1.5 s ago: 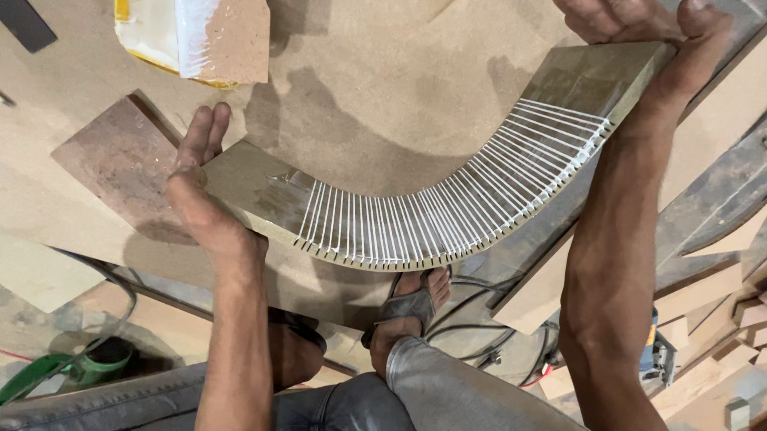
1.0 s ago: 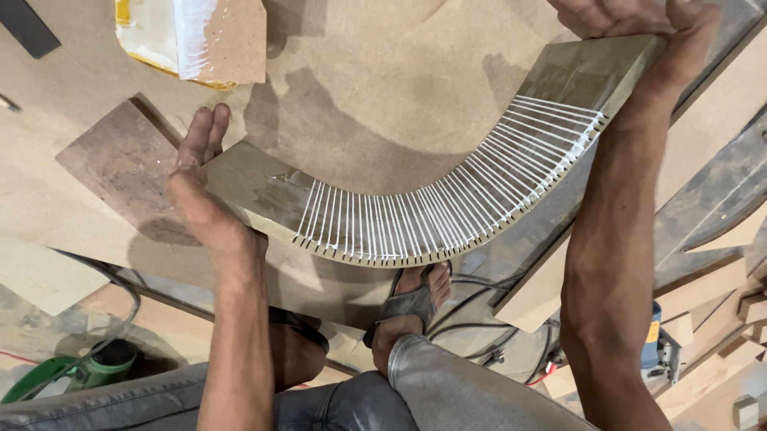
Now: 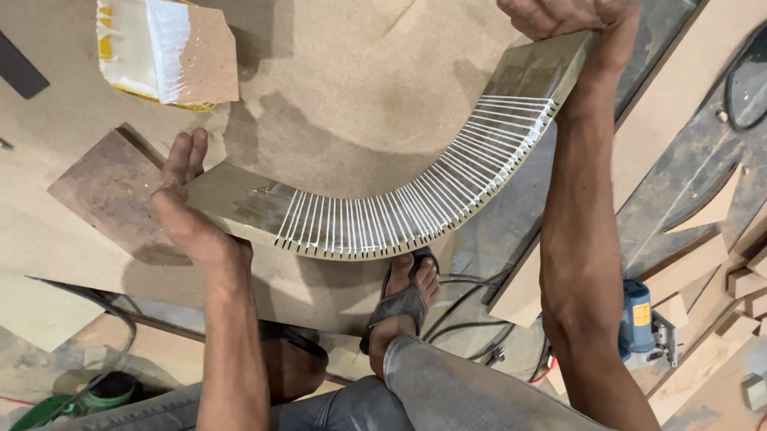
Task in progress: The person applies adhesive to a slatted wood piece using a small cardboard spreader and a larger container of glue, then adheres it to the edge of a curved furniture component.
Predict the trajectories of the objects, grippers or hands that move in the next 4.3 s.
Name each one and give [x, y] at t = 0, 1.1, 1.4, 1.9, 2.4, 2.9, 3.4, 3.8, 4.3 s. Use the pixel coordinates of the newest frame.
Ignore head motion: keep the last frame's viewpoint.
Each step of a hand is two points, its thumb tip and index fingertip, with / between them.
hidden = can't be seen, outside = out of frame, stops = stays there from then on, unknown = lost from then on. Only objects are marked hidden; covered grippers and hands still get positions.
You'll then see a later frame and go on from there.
slatted wood board: [405, 215] [430, 105] [422, 107] [422, 115] stops
left hand: [165, 183]/[184, 135] [213, 194]/[225, 170] [233, 192]/[223, 175] [398, 200]/[403, 163] [503, 258]/[563, 259] [482, 278]/[541, 291] [467, 270]/[482, 251] [454, 245]/[439, 248] [493, 241]/[526, 177]
right hand: outside/[588, 40] [672, 100]/[629, 63] [652, 107]/[629, 83] [623, 107]/[600, 65] [616, 81]/[592, 37] [641, 82]/[615, 46] [599, 120]/[621, 91] [475, 203]/[471, 159] [450, 296]/[437, 204]

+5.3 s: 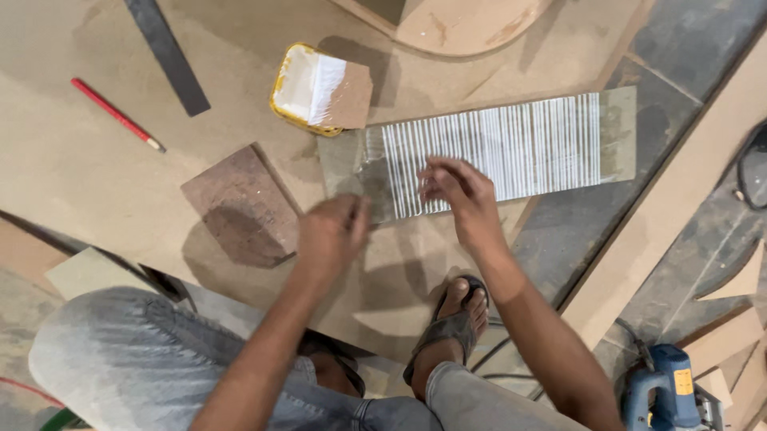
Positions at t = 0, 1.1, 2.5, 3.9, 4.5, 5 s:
yellow glue tub: [312, 91] [347, 84] [432, 129] [441, 132] [370, 80] [311, 72]
small cardboard spreader: [340, 93] [463, 130] hidden [455, 182] [541, 168] [478, 182]
left hand: [365, 203]/[356, 212] [360, 131]/[300, 71] [403, 149]/[411, 127] [402, 160]/[409, 125] [373, 122]/[326, 70] [323, 118]/[281, 90]
right hand: [438, 172]/[428, 159] [478, 154]/[482, 143] [453, 174]/[444, 159] [473, 176]/[462, 163] [554, 181]/[551, 167] [485, 214]/[484, 196]

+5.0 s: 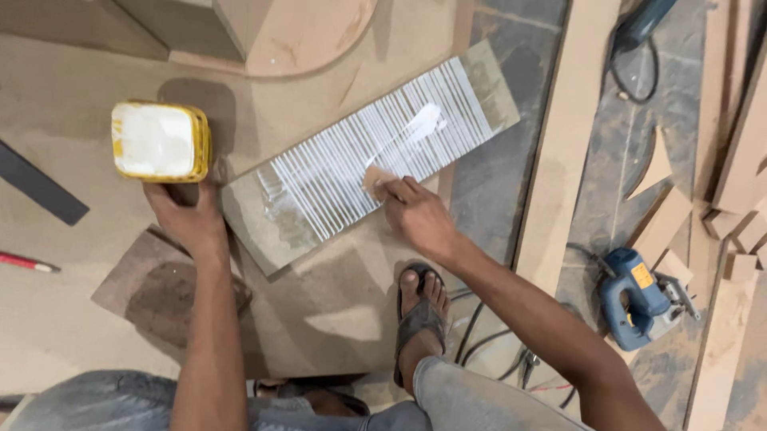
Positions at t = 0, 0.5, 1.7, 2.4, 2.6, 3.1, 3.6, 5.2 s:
slatted wood board: [378, 153] [366, 174] hidden [409, 94] [411, 86] [411, 88] [411, 76] hidden
small cardboard spreader: [376, 181] [460, 116] [495, 74] [453, 84] [452, 112] [474, 106] [394, 150] [438, 53]
left hand: [208, 174]/[152, 163] [261, 237]/[242, 229] unknown
right hand: [399, 206]/[391, 191] [474, 118]/[476, 107] [500, 93]/[516, 77] [459, 111]/[452, 88] [448, 143]/[440, 116] [482, 110]/[476, 101] [417, 157]/[409, 135] [436, 98]/[424, 72]

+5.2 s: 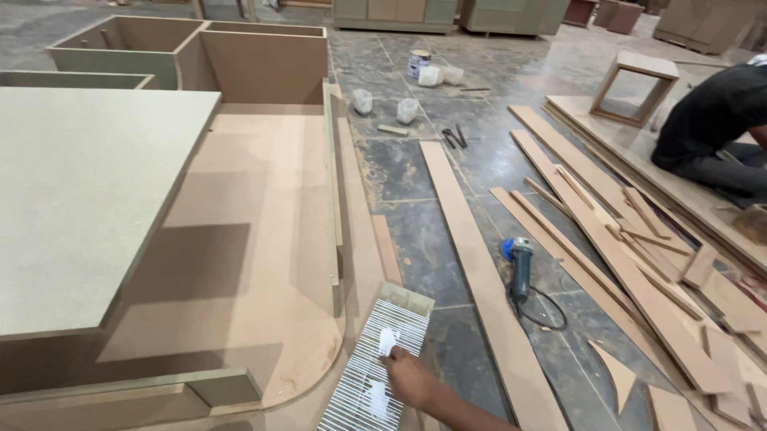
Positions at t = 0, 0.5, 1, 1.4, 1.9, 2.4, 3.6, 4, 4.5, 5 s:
small cardboard spreader: [387, 347] [400, 346] [393, 346] [408, 333] [377, 337] [379, 387] hidden [391, 316] [343, 418] hidden
right hand: [396, 376]/[383, 362] [404, 344]/[412, 350] [401, 352]/[397, 350] [411, 332]/[411, 332] [394, 349]/[385, 335] [391, 394]/[379, 386] [396, 338]/[391, 335] [405, 323]/[396, 317] outside/[349, 420] [410, 322]/[400, 316]

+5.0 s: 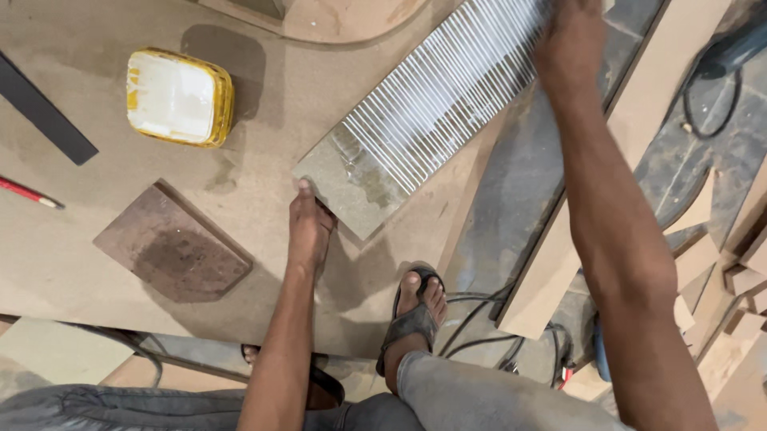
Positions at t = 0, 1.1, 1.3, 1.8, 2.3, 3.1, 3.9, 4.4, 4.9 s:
slatted wood board: [453, 81] [477, 83] [461, 79] [453, 85] [453, 85] [450, 82] [459, 82] [463, 96] [459, 101]
small cardboard spreader: hidden hidden [503, 110] [523, 50] outside [436, 51] [416, 102] [414, 137] [411, 176]
left hand: [301, 182]/[327, 203] [303, 185]/[325, 201] [302, 186]/[323, 203] [303, 184]/[322, 209] [306, 181]/[325, 204] [303, 182]/[322, 209] [305, 182]/[324, 210] [294, 170]/[322, 177] [296, 168]/[320, 164]
right hand: [553, 23]/outside [581, 40]/[571, 13] [533, 119]/[514, 100] [500, 46]/[497, 26] [538, 19]/outside [448, 73]/[432, 48] [435, 141]/[426, 113] [590, 35]/[587, 16] [428, 193]/[414, 172]

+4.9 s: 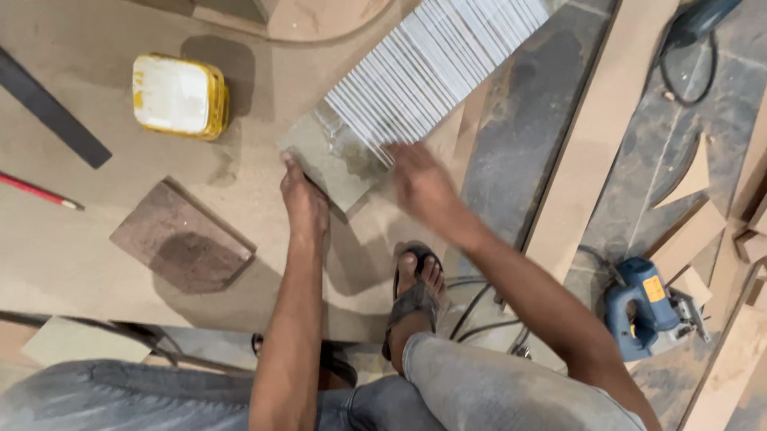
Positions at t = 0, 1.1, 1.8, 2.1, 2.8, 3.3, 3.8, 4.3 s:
slatted wood board: [427, 69] [427, 65] [421, 64] [419, 66] [407, 68] [408, 48] stops
yellow glue tub: [180, 97] [180, 97] [180, 97] [180, 97] [180, 97] [180, 97] [185, 95] [47, 83]
small cardboard spreader: [391, 146] [404, 94] [426, 124] [422, 133] [554, 40] outside [391, 75] [106, 132]
left hand: [286, 152]/[310, 150] [297, 154]/[314, 152] [288, 158]/[308, 165] [277, 154]/[293, 166] [302, 198]/[292, 187] [295, 182]/[287, 174] [233, 110]/[161, 93] [73, 100]/outside
right hand: [408, 162]/[393, 142] [416, 146]/[405, 116] [438, 134]/[428, 123] [439, 136]/[432, 126] [580, 25]/[572, 16] outside [414, 76]/[418, 78] [156, 148]/[97, 122]

